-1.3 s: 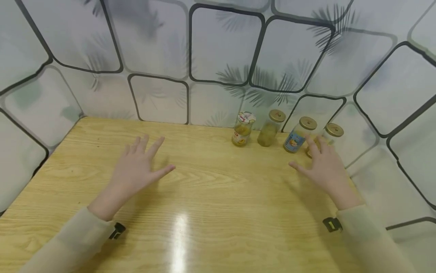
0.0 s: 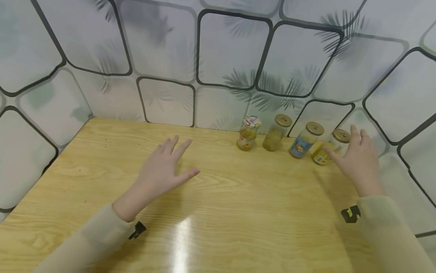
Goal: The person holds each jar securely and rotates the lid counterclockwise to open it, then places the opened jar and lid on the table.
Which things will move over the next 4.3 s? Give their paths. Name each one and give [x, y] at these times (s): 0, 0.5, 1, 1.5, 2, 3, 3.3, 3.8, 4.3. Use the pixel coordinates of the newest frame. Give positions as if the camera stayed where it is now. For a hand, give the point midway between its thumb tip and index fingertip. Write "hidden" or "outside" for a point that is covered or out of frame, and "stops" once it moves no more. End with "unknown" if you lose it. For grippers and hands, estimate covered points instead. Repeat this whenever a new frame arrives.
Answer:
right hand: [339, 135] [347, 139] [343, 144] [337, 147] [328, 147] [325, 145] [321, 144] stops

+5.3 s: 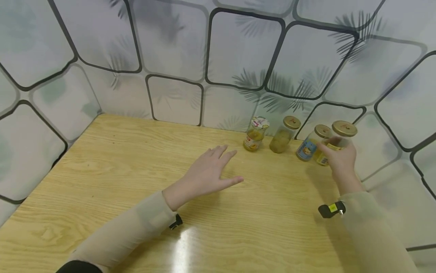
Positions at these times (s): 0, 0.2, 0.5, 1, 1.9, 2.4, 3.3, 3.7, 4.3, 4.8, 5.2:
glass jar with yellow label: [333, 146] [331, 145] [321, 142] [305, 141] [273, 143] [260, 148] [251, 153] [248, 156] [246, 160] stops
gold metal lid with white underside: [345, 128] [343, 127] [332, 125] [314, 122] [279, 126] [266, 130] [259, 139] [257, 142] stops
right hand: [323, 141] [321, 140] [313, 139] [295, 137] [264, 141] [252, 145] [243, 151] [239, 154] stops

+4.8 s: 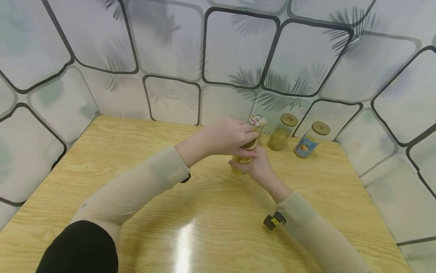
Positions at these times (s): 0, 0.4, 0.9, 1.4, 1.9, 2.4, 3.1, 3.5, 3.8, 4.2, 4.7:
glass jar with yellow label: [243, 159] [245, 158] [247, 156] [248, 154] [249, 154] [250, 152] [250, 150] stops
gold metal lid with white underside: [250, 143] [251, 142] [252, 140] [254, 138] [255, 138] [256, 136] [250, 129] [245, 123] [238, 126] [230, 124] [221, 122]
left hand: [256, 146] [255, 147] [253, 143] [254, 144] [253, 145] [254, 142] [254, 132] [246, 120] [242, 119] [233, 116] [223, 115]
right hand: [233, 154] [234, 154] [237, 152] [240, 148] stops

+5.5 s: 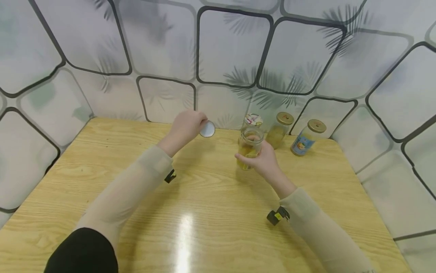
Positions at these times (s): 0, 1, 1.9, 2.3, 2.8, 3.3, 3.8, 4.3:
gold metal lid with white underside: [207, 129] [201, 137] [201, 141] [201, 144] [200, 147] stops
left hand: [207, 122] [200, 131] [200, 136] [201, 138] [199, 140] [196, 143] stops

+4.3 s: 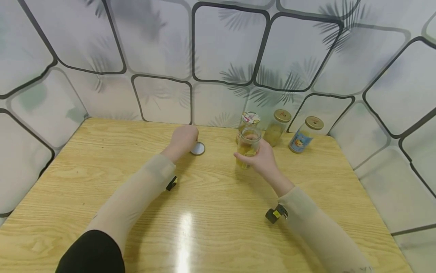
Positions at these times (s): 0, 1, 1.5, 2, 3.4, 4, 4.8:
glass jar with yellow label: [248, 149] [243, 133] [235, 125] [231, 123] [229, 135] [227, 139] [227, 139]
right hand: [239, 147] [234, 132] [227, 124] [223, 122] [221, 134] [220, 137] [220, 139]

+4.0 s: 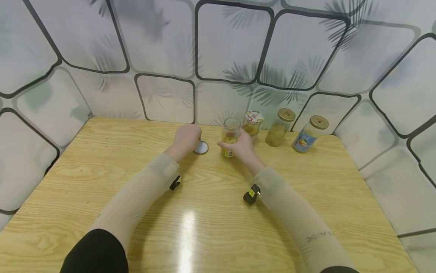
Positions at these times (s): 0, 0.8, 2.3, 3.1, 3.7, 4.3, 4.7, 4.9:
right hand: [223, 136] [222, 138] [222, 138] [221, 139] [222, 137] [225, 129] [228, 120] [230, 117]

